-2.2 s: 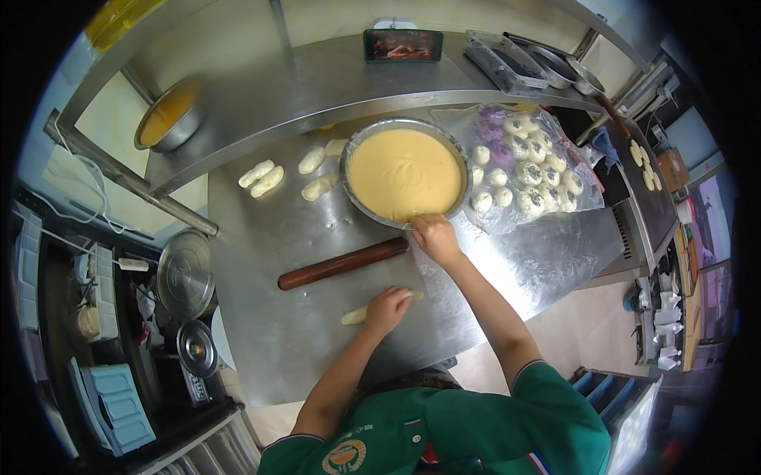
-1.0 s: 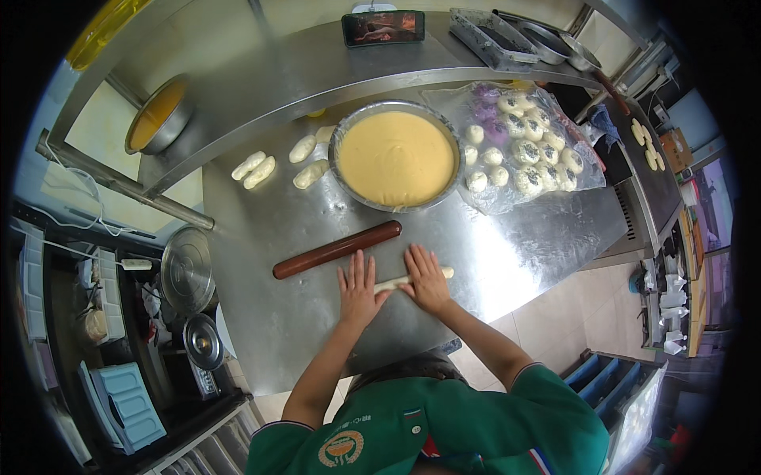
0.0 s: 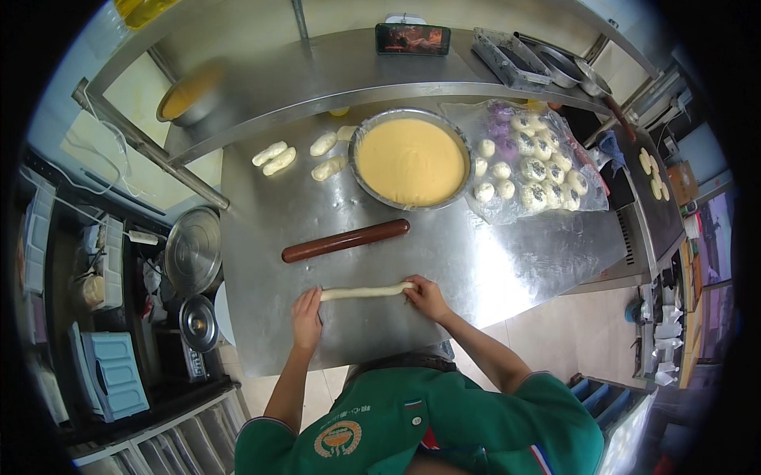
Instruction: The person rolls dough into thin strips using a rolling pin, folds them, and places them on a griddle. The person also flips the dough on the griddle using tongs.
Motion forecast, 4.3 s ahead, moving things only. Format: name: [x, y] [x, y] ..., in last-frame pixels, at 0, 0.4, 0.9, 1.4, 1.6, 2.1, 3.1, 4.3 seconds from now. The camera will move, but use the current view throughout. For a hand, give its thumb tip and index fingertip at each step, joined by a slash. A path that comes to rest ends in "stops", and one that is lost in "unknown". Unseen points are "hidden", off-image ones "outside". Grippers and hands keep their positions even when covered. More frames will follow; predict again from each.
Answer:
piece of white dough: [364, 292] [390, 294] [396, 291] [392, 292] [394, 291] [392, 293] [400, 290] [400, 290]
brown wooden rolling pin: [346, 240] [346, 240] [346, 240] [346, 240] [346, 240] [344, 241] [385, 324] [364, 268]
left hand: [323, 312]/[320, 293] [336, 326]/[323, 297] [406, 316]/[395, 279] [477, 307]/[478, 273] [470, 305]/[468, 269] [342, 327]/[325, 299] [347, 337]/[347, 316] [337, 282]/[340, 258]
right hand: [407, 293]/[406, 284] [460, 285]/[456, 277] [461, 282]/[456, 276] [478, 277]/[479, 273] [487, 272]/[485, 262] [388, 254]/[381, 244] [425, 329]/[421, 307] [388, 284]/[386, 259]

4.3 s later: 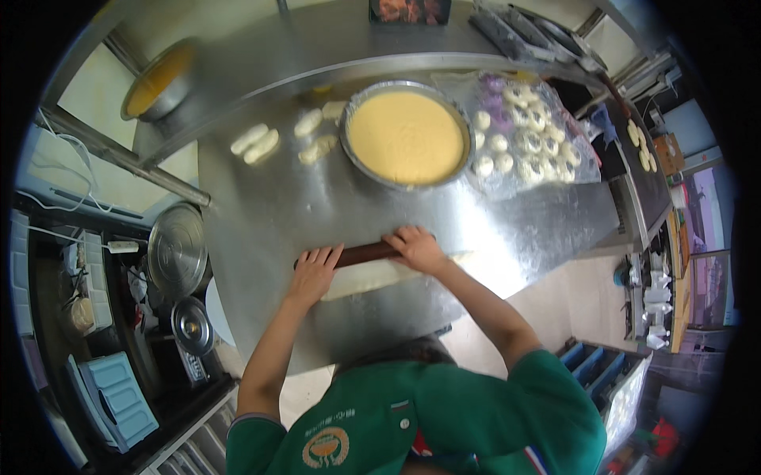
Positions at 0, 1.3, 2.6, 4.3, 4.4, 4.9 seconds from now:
brown wooden rolling pin: [364, 253] [438, 266] [434, 271] [372, 266] [372, 269] [405, 276]
left hand: [337, 270]/[338, 245] [413, 275]/[408, 251] [413, 273]/[393, 242] [322, 234]/[301, 210] [322, 234]/[301, 209] [377, 288]/[362, 261]
right hand: [392, 268]/[387, 242] [465, 266]/[471, 237] [453, 272]/[462, 232] [373, 274]/[360, 258] [374, 277]/[360, 260] [408, 287]/[394, 266]

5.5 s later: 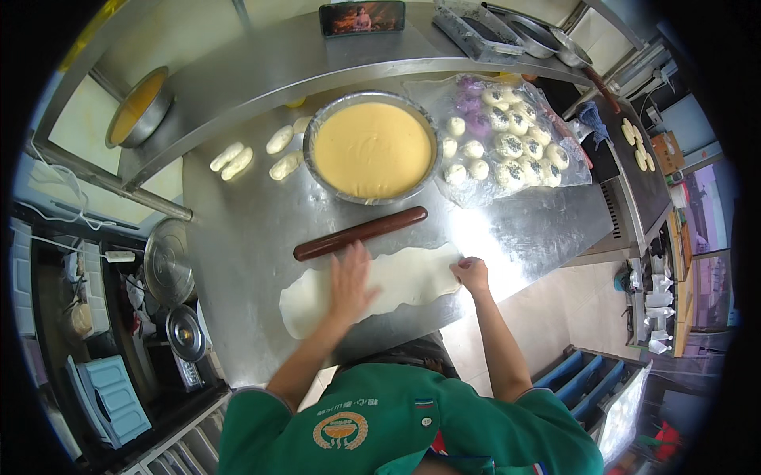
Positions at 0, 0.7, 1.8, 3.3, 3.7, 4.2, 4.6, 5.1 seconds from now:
piece of white dough: [380, 283] [444, 254] [383, 276] [391, 274] [405, 268] [410, 264] stops
left hand: [379, 292]/[371, 257] [439, 273]/[440, 246] [298, 319]/[275, 297] [342, 316]/[314, 287] [330, 323]/[303, 296] [333, 326]/[308, 296] [327, 360]/[305, 329] [320, 313]/[302, 286]
right hand: [452, 266]/[458, 268] [551, 211]/[541, 200] [373, 201]/[377, 194] [376, 207]/[377, 200] [483, 260]/[479, 240] [362, 313]/[366, 282] [342, 335]/[334, 294] [432, 264]/[460, 236]

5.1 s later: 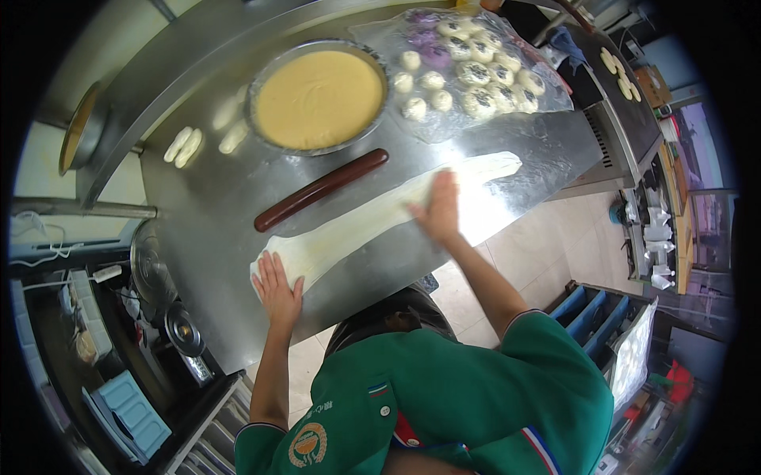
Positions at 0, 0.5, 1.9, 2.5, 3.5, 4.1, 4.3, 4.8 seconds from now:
piece of white dough: [383, 213] [395, 210] [397, 208] [394, 210] [375, 219] [371, 218] [370, 220] [356, 228]
left hand: [298, 279]/[274, 254] [296, 265]/[266, 249] [292, 253]/[289, 253] [299, 261]/[293, 257] [278, 391]/[263, 404] [233, 343]/[232, 348] [250, 305]/[228, 305] [269, 291]/[244, 284]
right hand: [409, 209]/[435, 175] [458, 175]/[491, 159] [514, 169]/[515, 161] [509, 175]/[509, 166] [483, 186]/[483, 166] [483, 183]/[474, 174] [475, 180]/[474, 171] [457, 208]/[444, 194]

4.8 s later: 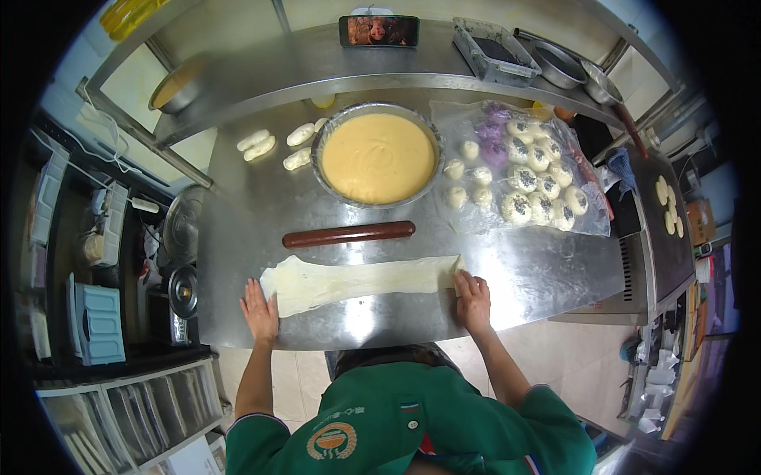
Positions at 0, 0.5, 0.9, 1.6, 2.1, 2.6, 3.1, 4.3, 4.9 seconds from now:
piece of white dough: [366, 279] [358, 280] [345, 281] [321, 284] [320, 285] [304, 288] [294, 291] [269, 290] [280, 316]
right hand: [460, 296]/[453, 280] [440, 290]/[448, 265] [406, 296]/[409, 287] [366, 296]/[368, 287] [338, 288]/[346, 266] [317, 292]/[318, 278] [305, 290]/[305, 278] [278, 310]/[264, 289] [318, 295]/[317, 284]

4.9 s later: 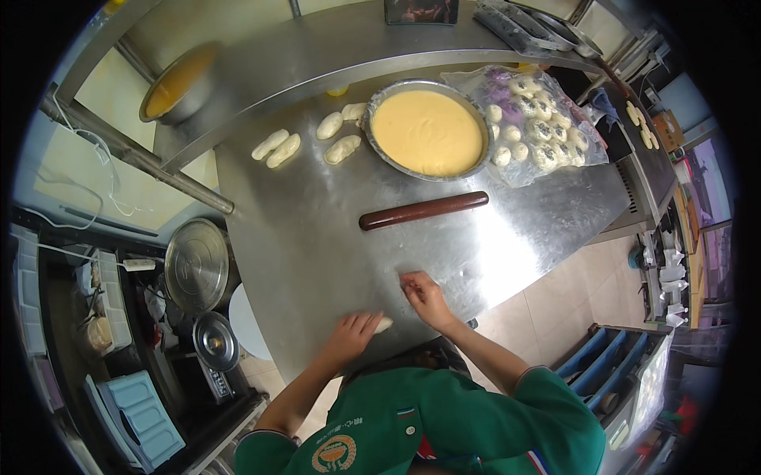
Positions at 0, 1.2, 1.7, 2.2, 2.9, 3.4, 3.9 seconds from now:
piece of white dough: [373, 324] [383, 280] [382, 277] [393, 282] stops
left hand: [368, 332]/[376, 313] [363, 283]/[365, 280] [365, 278]/[367, 277] [385, 284]/[384, 281] [389, 287]/[379, 283] [389, 279]/[380, 269] [383, 273]/[386, 265]
right hand: [411, 286]/[406, 275] [405, 279]/[401, 272] [402, 275]/[398, 274] [398, 283]/[394, 281] [390, 283]/[391, 277] [389, 280]/[387, 275] [417, 271]/[414, 265]

